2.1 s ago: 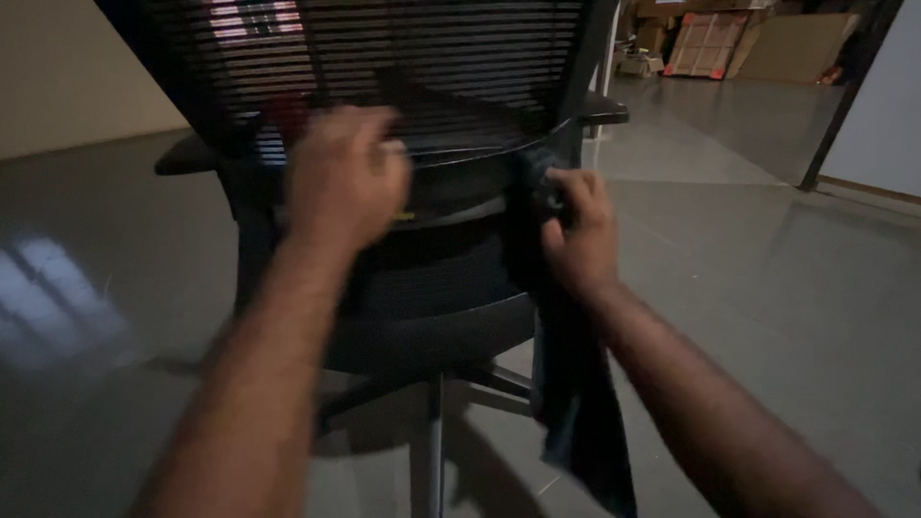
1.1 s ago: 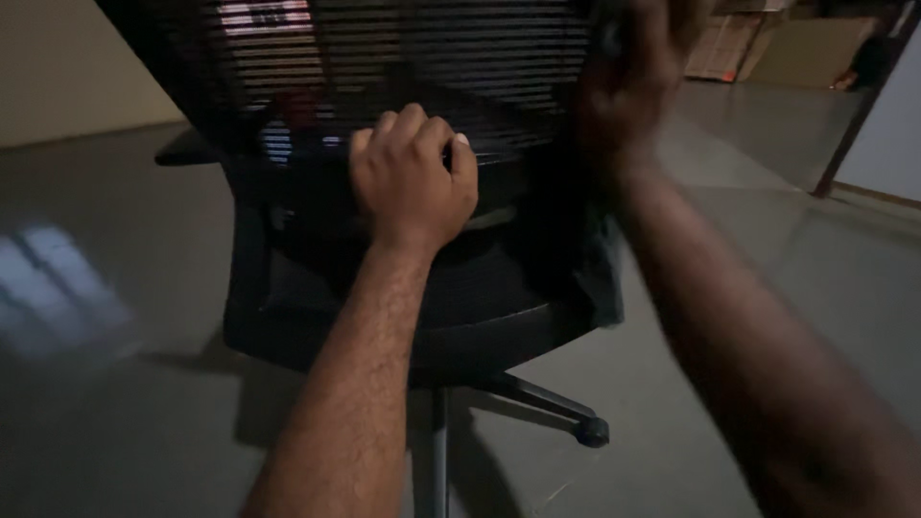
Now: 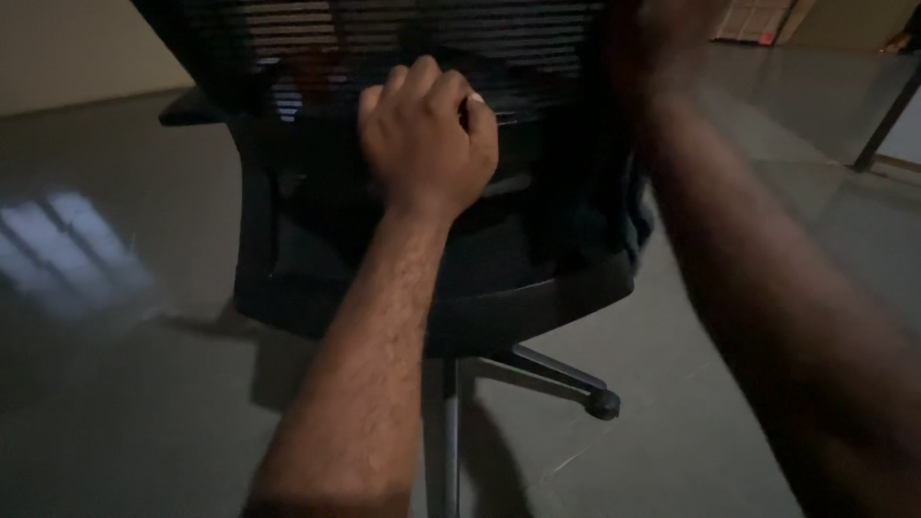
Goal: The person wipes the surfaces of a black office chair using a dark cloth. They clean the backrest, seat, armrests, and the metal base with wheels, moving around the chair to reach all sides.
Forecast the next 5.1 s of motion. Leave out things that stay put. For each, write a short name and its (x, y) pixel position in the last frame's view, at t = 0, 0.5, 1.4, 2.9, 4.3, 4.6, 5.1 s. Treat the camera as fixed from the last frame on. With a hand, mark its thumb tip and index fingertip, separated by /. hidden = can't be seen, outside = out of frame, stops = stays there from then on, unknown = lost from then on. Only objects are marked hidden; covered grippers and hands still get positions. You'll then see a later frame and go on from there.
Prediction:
black office chair: (429, 216) (421, 231) (420, 233) (400, 242) (381, 235) (382, 227) (373, 231)
dark cloth: (607, 137) (591, 217) (561, 294) (504, 241) (561, 261) (487, 184) (481, 291)
left hand: (472, 96)/(462, 102) (480, 96)/(464, 101) (370, 197)/(326, 125) (417, 252)/(353, 220) (487, 269)/(485, 254) (344, 180)/(352, 174) (348, 200)/(404, 187)
right hand: (616, 30)/outside (576, 175)/(618, 130) (567, 239)/(566, 215) (525, 253)/(530, 230) (547, 284)/(562, 211) (469, 202)/(490, 118) (500, 327)/(455, 286)

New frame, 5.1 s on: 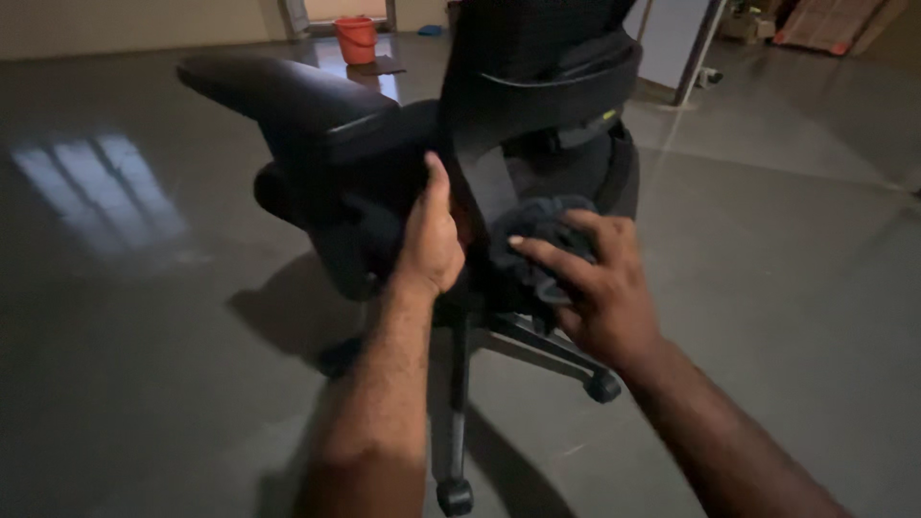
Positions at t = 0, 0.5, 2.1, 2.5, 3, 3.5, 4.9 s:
black office chair: (443, 187) (451, 186) (452, 187) (457, 181) (452, 171) (471, 173) (463, 175)
dark cloth: (540, 252) (500, 41) (520, 35) (537, 257) (570, 223) (629, 182) (622, 221)
left hand: (429, 153)/(473, 151) (439, 178)/(479, 169) (435, 175)/(484, 174) (440, 165)/(493, 176) (536, 201)/(534, 189) (514, 211)/(511, 190) (476, 174)/(455, 181)
right hand: (552, 289)/(518, 244) (514, 43)/outside (525, 22)/outside (567, 254)/(513, 223) (568, 219)/(578, 187) (633, 187)/(647, 140) (612, 194)/(635, 186)

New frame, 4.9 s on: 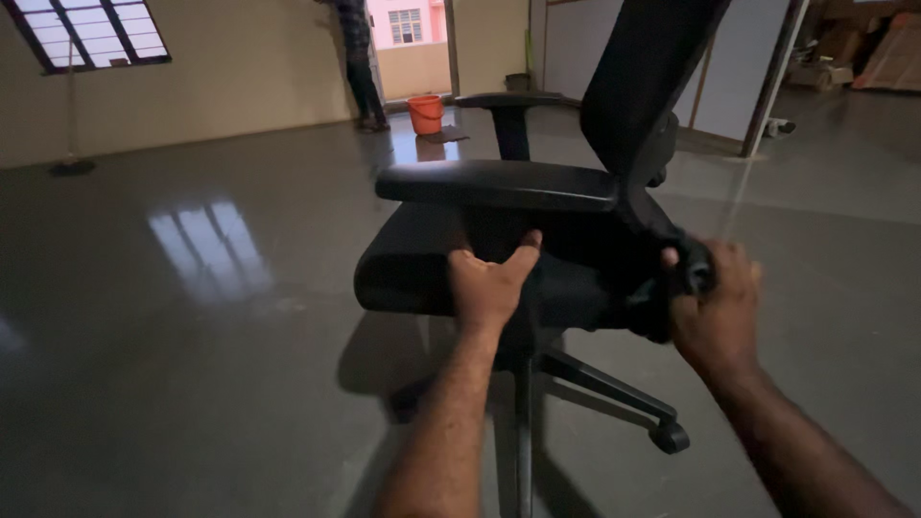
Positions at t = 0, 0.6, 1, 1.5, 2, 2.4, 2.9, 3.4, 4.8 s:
black office chair: (525, 245) (520, 244) (506, 246) (503, 238) (508, 242) (511, 246) (512, 245) (511, 245) (503, 256)
dark cloth: (676, 285) (504, 205) (612, 186) (503, 199) (581, 167) (578, 195) (559, 192) (613, 192) (523, 231)
left hand: (537, 244)/(518, 249) (566, 258)/(552, 232) (560, 268)/(546, 244) (552, 268)/(523, 226) (620, 256)/(579, 232) (627, 265)/(570, 223) (615, 271)/(565, 237) (627, 259)/(579, 248) (600, 278)/(580, 241)
right hand: (665, 260)/(687, 252) (457, 176)/(462, 122) (590, 148)/(603, 139) (461, 161)/(476, 133) (562, 141)/(566, 118) (582, 169)/(582, 171) (535, 173)/(535, 149) (557, 137)/(579, 126) (434, 173)/(455, 142)

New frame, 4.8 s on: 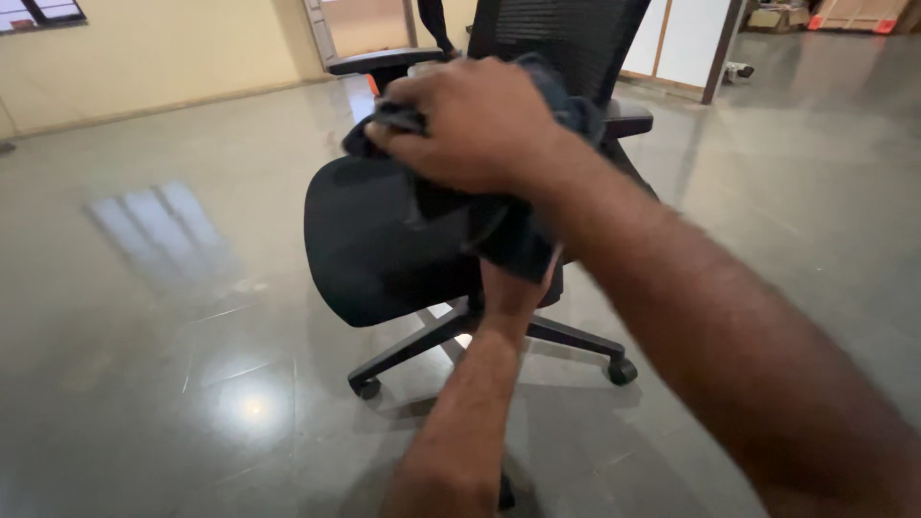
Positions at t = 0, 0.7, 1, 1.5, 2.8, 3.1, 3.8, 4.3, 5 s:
black office chair: (468, 216) (494, 218) (482, 225) (520, 226) (556, 232) (566, 245) (553, 251) (551, 245) (535, 223)
dark cloth: (482, 187) (682, 112) (517, 119) (584, 219) (475, 225) (572, 181) (419, 238) (420, 217) (645, 183)
left hand: (567, 234)/(544, 196) (487, 267)/(461, 235) (513, 270)/(483, 242) (469, 241)/(422, 202) (526, 293)/(473, 240) (523, 294)/(475, 274) (498, 293)/(471, 286) (443, 251)/(435, 263) (544, 254)/(534, 230)
right hand: (382, 128)/(405, 94) (645, 63)/(674, 45) (529, 133)/(530, 117) (582, 221)/(574, 196) (482, 238)/(469, 213) (604, 207)/(586, 161) (432, 223)/(431, 230) (469, 219)/(422, 208) (658, 200)/(648, 169)

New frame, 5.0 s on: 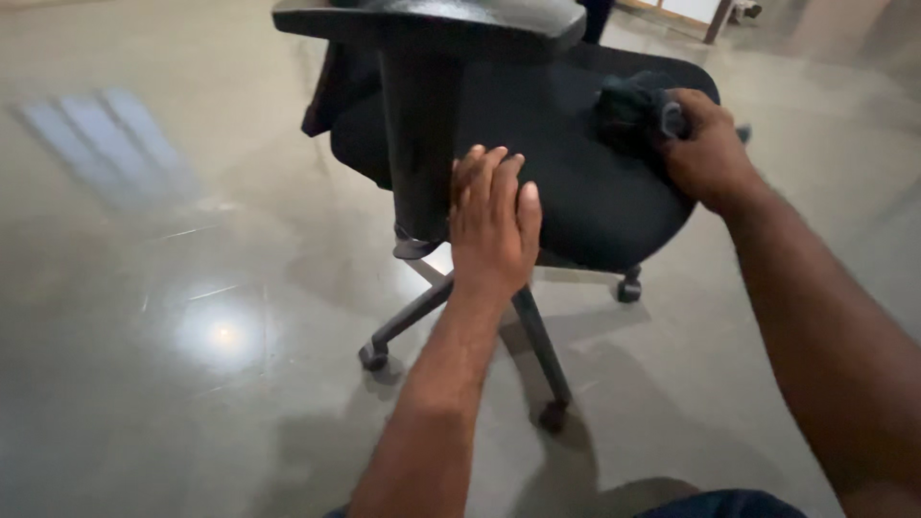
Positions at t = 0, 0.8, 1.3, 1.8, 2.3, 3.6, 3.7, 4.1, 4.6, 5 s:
black office chair: (518, 151) (499, 148) (506, 157) (500, 169) (489, 170) (483, 156) (482, 159) (476, 165) (473, 163) (478, 170)
dark cloth: (640, 115) (618, 206) (515, 333) (482, 263) (513, 356) (496, 316) (486, 304) (490, 277) (507, 330) (488, 279)
left hand: (525, 186)/(516, 159) (551, 375)/(537, 362) (544, 373)/(526, 356) (537, 385)/(506, 360) (544, 379)/(539, 362) (528, 379)/(510, 361) (528, 379)/(507, 362) (534, 380)/(508, 364) (546, 384)/(529, 371) (542, 382)/(517, 371)
right hand: (652, 136)/(646, 100) (623, 228)/(622, 200) (527, 359)/(520, 320) (484, 269)/(480, 253) (523, 375)/(511, 357) (502, 334)/(495, 313) (498, 315)/(491, 297) (496, 293)/(491, 274) (518, 352)/(512, 332) (488, 285)/(497, 279)

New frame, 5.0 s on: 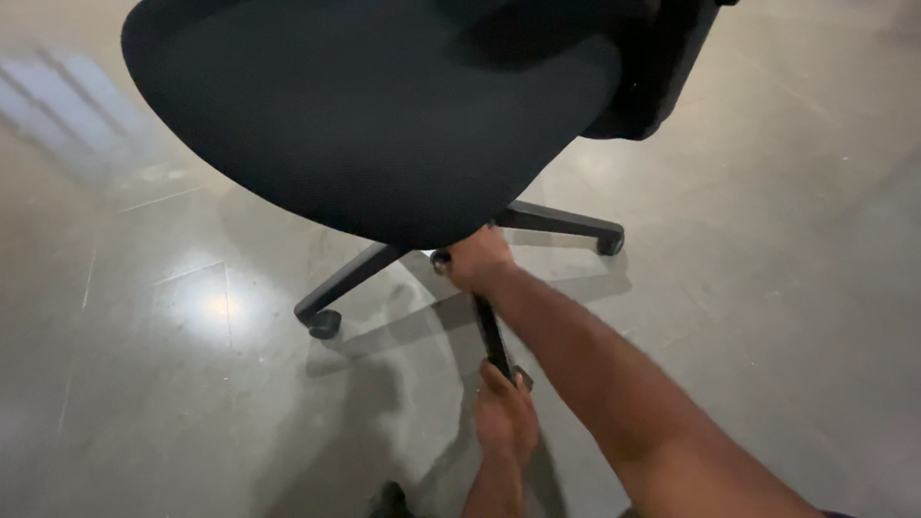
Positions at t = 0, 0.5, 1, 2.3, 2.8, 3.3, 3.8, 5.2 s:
black office chair: (417, 122) (417, 106) (416, 123) (436, 126) (426, 102) (442, 105) (460, 100) (468, 94)
dark cloth: (443, 260) (494, 348) (445, 256) (568, 335) (451, 318) (444, 266) (468, 350) (454, 241)
left hand: (518, 377)/(488, 365) (528, 373)/(519, 358) (520, 375)/(495, 368) (397, 348)/(375, 333) (481, 370)/(454, 338) (489, 374)/(456, 340) (505, 381)/(499, 355) (499, 376)/(458, 344)
right hand: (444, 270)/(454, 259) (500, 374)/(481, 353) (445, 246)/(453, 227) (569, 349)/(552, 286) (455, 338)/(476, 286) (450, 259)/(453, 224) (473, 378)/(466, 341) (463, 256)/(448, 237)

